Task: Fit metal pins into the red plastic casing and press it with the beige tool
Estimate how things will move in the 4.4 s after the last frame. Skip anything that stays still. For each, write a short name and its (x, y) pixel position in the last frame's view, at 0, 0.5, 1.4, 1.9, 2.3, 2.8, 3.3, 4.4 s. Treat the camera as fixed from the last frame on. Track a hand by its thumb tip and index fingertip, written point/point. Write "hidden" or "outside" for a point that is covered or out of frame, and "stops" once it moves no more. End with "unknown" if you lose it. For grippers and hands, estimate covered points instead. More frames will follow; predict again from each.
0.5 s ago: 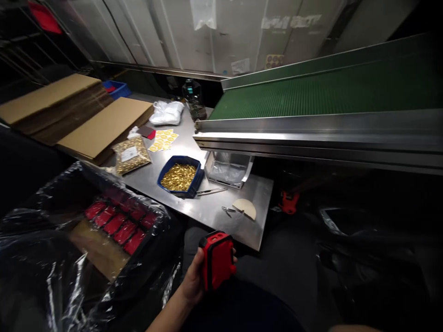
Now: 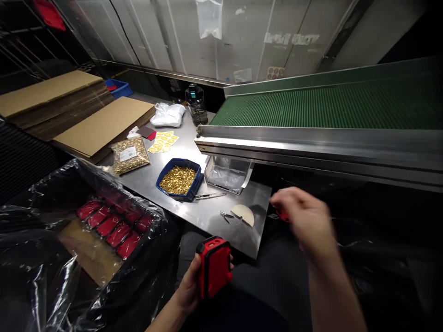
red and black plastic casing: (215, 267) (211, 263) (209, 264) (225, 245) (227, 250) (234, 328) outside outside
small metal clippers: (226, 217) (226, 217) (254, 236) (273, 251) (261, 266) (260, 296) (265, 295) (268, 305)
left hand: (198, 251)/(224, 248) (196, 254)/(219, 244) (204, 280)/(214, 240) (212, 234)/(226, 233) (213, 234)/(226, 234) (211, 269)/(247, 298) outside outside

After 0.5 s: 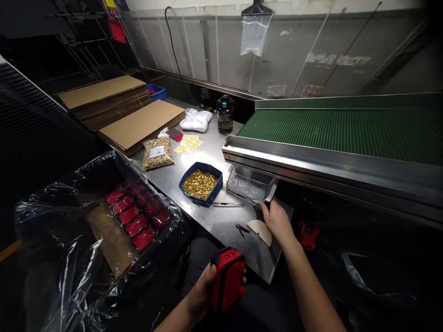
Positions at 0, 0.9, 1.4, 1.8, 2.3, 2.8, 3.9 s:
red and black plastic casing: (228, 279) (229, 281) (243, 263) (244, 269) outside outside outside
small metal clippers: (242, 230) (271, 259) (294, 281) (280, 297) outside outside outside
left hand: (215, 266)/(237, 261) (224, 298)/(232, 255) (231, 248)/(244, 249) (230, 248)/(244, 251) (232, 288)/(267, 331) outside outside

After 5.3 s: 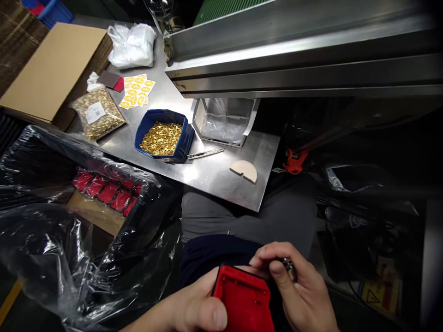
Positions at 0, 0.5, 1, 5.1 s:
red and black plastic casing: (244, 302) (245, 300) (239, 291) (240, 294)
small metal clippers: (288, 267) (292, 263) (263, 270) (247, 285)
left hand: (220, 325)/(263, 283) (223, 321)/(265, 278) (228, 321)/(262, 281) outside/(259, 296)
right hand: (270, 262)/(259, 263) (272, 261)/(262, 261) (254, 281)/(243, 269) (248, 301)/(245, 280)

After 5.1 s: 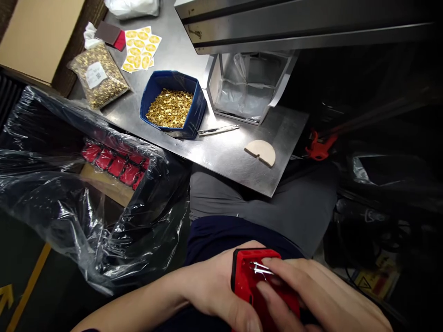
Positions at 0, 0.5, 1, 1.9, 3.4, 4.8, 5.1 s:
red and black plastic casing: (258, 281) (255, 283) (257, 295) (255, 298) (244, 261) (209, 199) (208, 201)
small metal clippers: (264, 271) (262, 272) (260, 272) (253, 262) hidden (241, 159) (228, 141)
left hand: outside/(277, 284) outside/(272, 277) outside/(285, 328) (260, 321)/(287, 307) (226, 221)/(273, 240) (207, 199)/(215, 183) (207, 204)/(206, 178)

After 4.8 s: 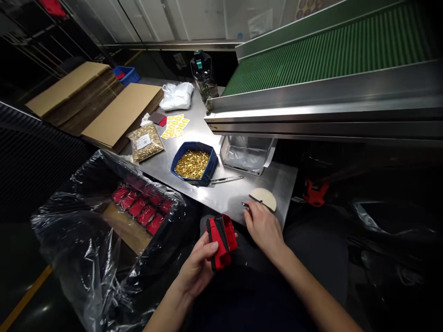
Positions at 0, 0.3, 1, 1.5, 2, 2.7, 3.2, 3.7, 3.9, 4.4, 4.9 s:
red and black plastic casing: (221, 242) (221, 244) (235, 241) (256, 260) (252, 295) (240, 299) (243, 309) (243, 311) (242, 306) stops
beige half-round tool: (264, 198) (269, 199) (275, 237) (287, 243) (292, 279) (280, 311) outside (270, 329) (265, 319) (262, 319) (259, 310)
small metal clippers: (246, 207) (235, 191) stops
left hand: (221, 242)/(226, 227) (221, 246)/(218, 222) (245, 254)/(227, 219) (260, 276)/(243, 229) (239, 281)/(252, 254) (231, 256)/(247, 260) (238, 257)/(253, 268) (240, 258)/(254, 271) (240, 256)/(254, 271) (244, 260)/(257, 276) (243, 257)/(255, 275)
right hand: (248, 209)/(245, 206) (244, 198)/(243, 188) (266, 239)/(265, 230) (275, 243)/(271, 232) (286, 262)/(274, 258) unknown

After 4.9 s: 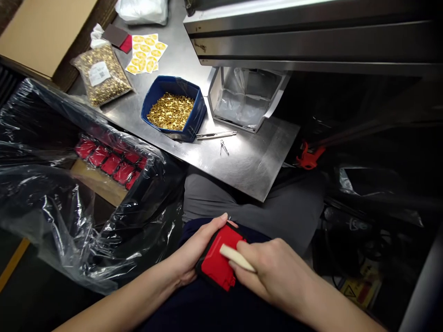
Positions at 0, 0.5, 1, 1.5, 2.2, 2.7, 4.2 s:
red and black plastic casing: (221, 257) (223, 256) (226, 258) (224, 258) (223, 262) (225, 266) (224, 255)
beige half-round tool: (237, 258) (235, 257) (236, 271) (237, 273) (237, 281) (239, 284) (242, 276)
right hand: (239, 270)/(247, 276) (238, 270)/(246, 274) (244, 282)/(252, 285) (244, 279)/(252, 282) (244, 278)/(251, 281) (241, 280)/(251, 284) (245, 275)/(247, 283)

